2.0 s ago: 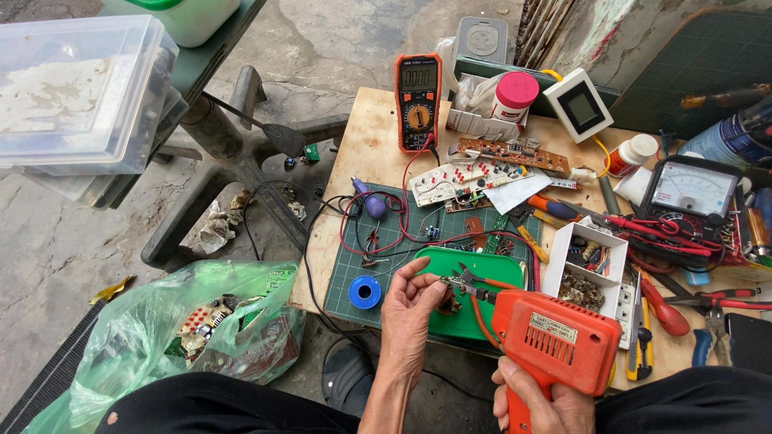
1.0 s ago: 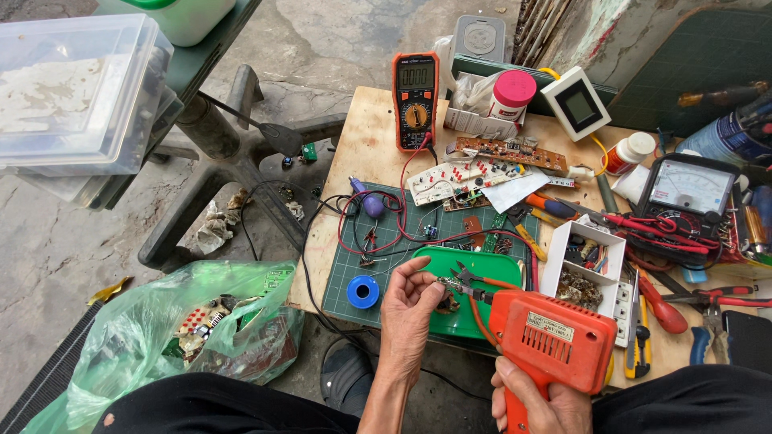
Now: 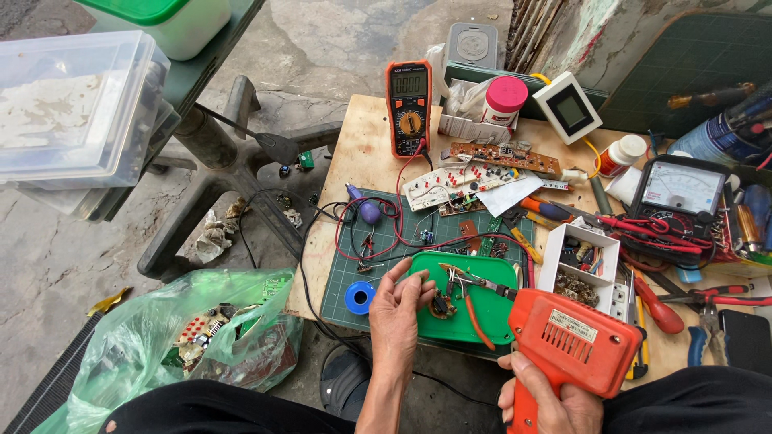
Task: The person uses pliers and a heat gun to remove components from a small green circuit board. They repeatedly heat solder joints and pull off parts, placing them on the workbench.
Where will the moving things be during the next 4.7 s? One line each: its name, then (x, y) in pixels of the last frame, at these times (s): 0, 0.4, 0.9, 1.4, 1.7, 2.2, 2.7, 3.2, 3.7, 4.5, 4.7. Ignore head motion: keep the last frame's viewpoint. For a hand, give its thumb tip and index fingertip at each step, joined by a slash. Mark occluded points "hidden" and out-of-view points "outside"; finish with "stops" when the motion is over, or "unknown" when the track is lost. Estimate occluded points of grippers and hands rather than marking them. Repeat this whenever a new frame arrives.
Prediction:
orange soldering gun: (569, 342) (575, 342) (599, 308) (614, 259) (605, 253) (603, 261) stops
small circuit board with capacitor and wires: (454, 275) (454, 275) (454, 275) (454, 275) (454, 275) (449, 271) (494, 280) (485, 315) (476, 322) (481, 321) (473, 317)
left hand: (414, 276)/(411, 260) (415, 277)/(412, 261) (408, 279)/(402, 264) (419, 280)/(407, 265) (424, 282)/(412, 263) (425, 294)/(418, 267) (432, 293)/(424, 265) (438, 310)/(443, 292) (459, 322)/(458, 306) (463, 326)/(463, 307) (453, 320)/(457, 303)
right hand: (518, 353)/(500, 364) (523, 352)/(504, 361) (579, 333)/(636, 311) (593, 284)/(645, 284) (591, 275)/(648, 276) (443, 277)/(450, 263) (508, 275)/(507, 278) (496, 311)/(489, 288) (490, 318)/(475, 301) (497, 316)/(484, 303) (493, 323)/(476, 301)

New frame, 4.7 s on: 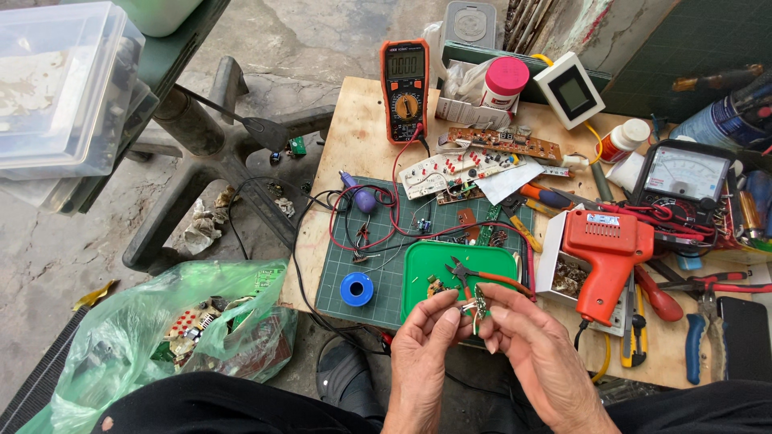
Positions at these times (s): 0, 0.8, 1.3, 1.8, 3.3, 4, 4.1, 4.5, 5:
orange-handled cutting pliers: (470, 277) (470, 277) (470, 277) (470, 277) (470, 277) (470, 277) (470, 277) (470, 277) (484, 265)
small circuit board with capacitor and wires: (475, 309) (487, 317) (485, 327) (486, 331) (502, 313) (347, 128) (393, 130) (452, 161) (428, 174)
left hand: (454, 311)/(457, 293) (483, 327)/(490, 307) (479, 330)/(483, 322) (478, 329)/(489, 322) (501, 319)/(492, 298) (382, 129)/(372, 102) (415, 137)/(416, 118) (458, 169)/(459, 163) (420, 180)/(433, 170)
right hand: (495, 313)/(477, 291) (489, 329)/(489, 286) (497, 326)/(498, 316) (501, 320)/(490, 302) (524, 304)/(526, 315) (581, 167)/(562, 169) (637, 194)/(602, 218) (458, 307)/(482, 275) (476, 283)/(488, 269)

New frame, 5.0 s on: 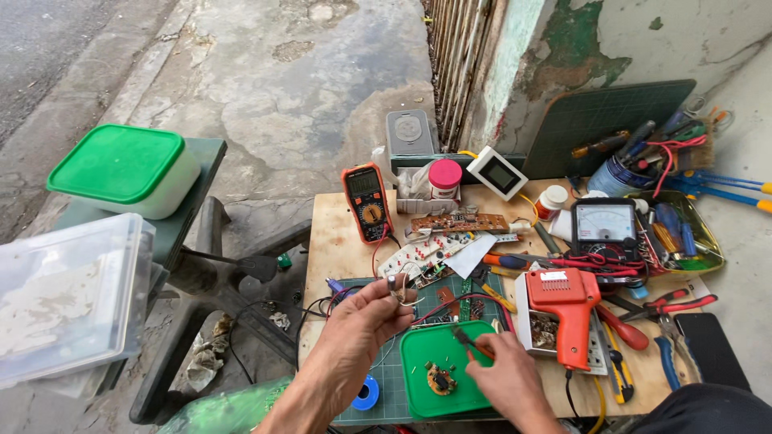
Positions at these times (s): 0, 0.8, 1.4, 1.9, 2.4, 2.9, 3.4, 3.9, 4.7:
orange-handled cutting pliers: (470, 345) (424, 298) (418, 296) (416, 297) (417, 298) (417, 300) (404, 302) stops
small circuit board with capacitor and wires: (402, 291) (368, 266) (372, 270) (375, 272) (372, 270) (362, 270) (366, 282) (366, 283) (370, 289)
left hand: (396, 297)/(405, 285) (377, 271)/(359, 253) (377, 274)/(367, 257) (384, 278)/(372, 261) (380, 277)/(369, 260) (368, 276)/(363, 264) (372, 288)/(372, 277) (366, 293)/(374, 281) (364, 301)/(379, 289)
right hand: (468, 362)/(476, 345) (418, 316)/(408, 283) (414, 316)/(405, 283) (409, 314)/(406, 287) (405, 313)/(408, 291) (402, 314)/(409, 300) (395, 317)/(398, 286) (392, 326)/(393, 293) (390, 325)/(393, 302)

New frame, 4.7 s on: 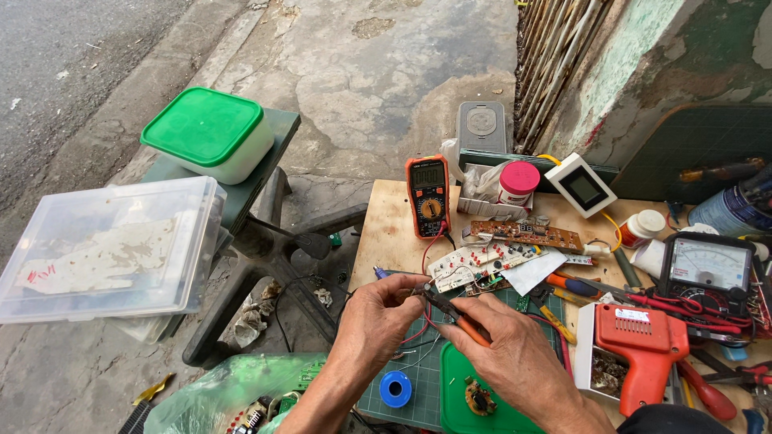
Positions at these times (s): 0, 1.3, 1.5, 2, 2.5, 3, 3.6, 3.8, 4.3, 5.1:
orange-handled cutting pliers: (460, 319) (472, 319) (475, 300) (481, 296) (489, 292) (492, 288) (490, 295) (492, 294) (492, 294) (496, 288)
small circuit board with capacitor and wires: (426, 291) (422, 285) (423, 286) (447, 308) (452, 307) stops
left hand: (417, 302)/(434, 292) (418, 292)/(431, 283) (423, 294)/(421, 288) (440, 315)/(443, 304) (440, 308)/(446, 297) (445, 309)/(443, 294) (455, 316)/(454, 298) (457, 314)/(454, 296) (458, 313)/(450, 296) (453, 314)/(463, 297)
right hand: (441, 333)/(446, 309) (451, 327)/(463, 323) (465, 310)/(460, 329) (460, 304)/(456, 302) (468, 301)/(464, 296) (469, 310)/(466, 295) (466, 311)/(468, 292) (468, 308)/(471, 290) (469, 308)/(470, 290) (472, 297)/(468, 289)

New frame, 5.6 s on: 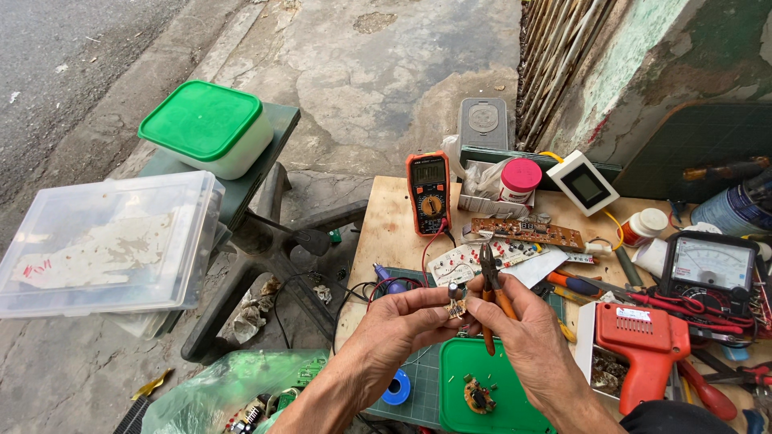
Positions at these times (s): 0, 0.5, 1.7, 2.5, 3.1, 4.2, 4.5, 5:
orange-handled cutting pliers: (493, 287) (492, 290) (493, 360) (533, 413) (548, 414) stops
small circuit board with capacitor and wires: (457, 304) (457, 306) (430, 301) (410, 319) hidden (463, 416) (444, 416) outside
left hand: (450, 312)/(454, 298) (439, 275)/(456, 298) (442, 311)/(438, 321) (445, 310)/(433, 338) (472, 378)/(465, 364) (481, 408)/(479, 401) (464, 395)/(472, 384) (453, 385)/(485, 385)
right hand: (469, 298)/(466, 291) (469, 303)/(464, 295) (484, 318)/(487, 315) (502, 390)/(497, 374) (502, 381)/(505, 383) (511, 400)/(506, 397) (507, 397)/(501, 390) (492, 398)/(478, 390)

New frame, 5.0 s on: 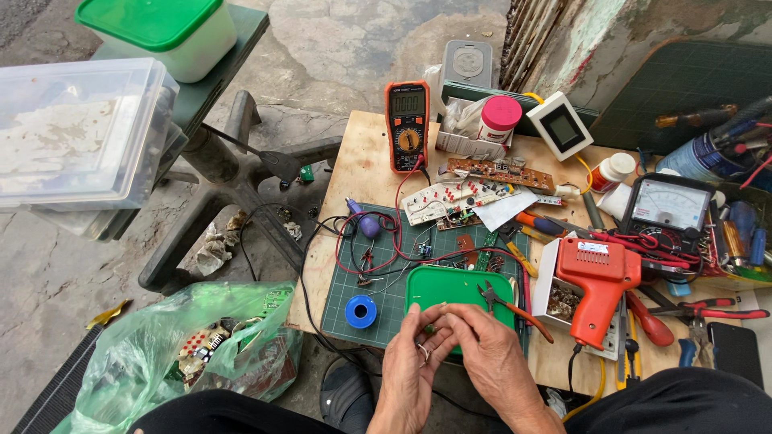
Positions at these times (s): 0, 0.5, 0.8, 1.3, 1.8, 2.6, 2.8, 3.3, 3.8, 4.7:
small circuit board with capacitor and wires: (422, 352) (403, 322) (435, 307) hidden hidden hidden hidden hidden hidden hidden
round brown circuit board: (449, 314) (452, 311) (479, 297) (491, 295) (490, 287) (465, 273) (464, 274) (468, 277) stops
left hand: (414, 306)/(445, 308) (422, 321)/(419, 302) (437, 306)/(446, 294) (458, 309)/(463, 295) (448, 289)/(457, 276) (459, 282)/(457, 271) (460, 281)/(457, 272) (469, 286)/(463, 270) (452, 277)/(465, 268) (455, 283)/(454, 277)
right hand: (450, 320)/(438, 314) (446, 328)/(451, 300) (470, 308)/(482, 292) (484, 305)/(495, 290) (485, 301)/(495, 263) (481, 291)/(483, 274) (482, 290)/(483, 273) (484, 291)/(484, 272) (487, 288)/(485, 272) (485, 280)/(475, 269)

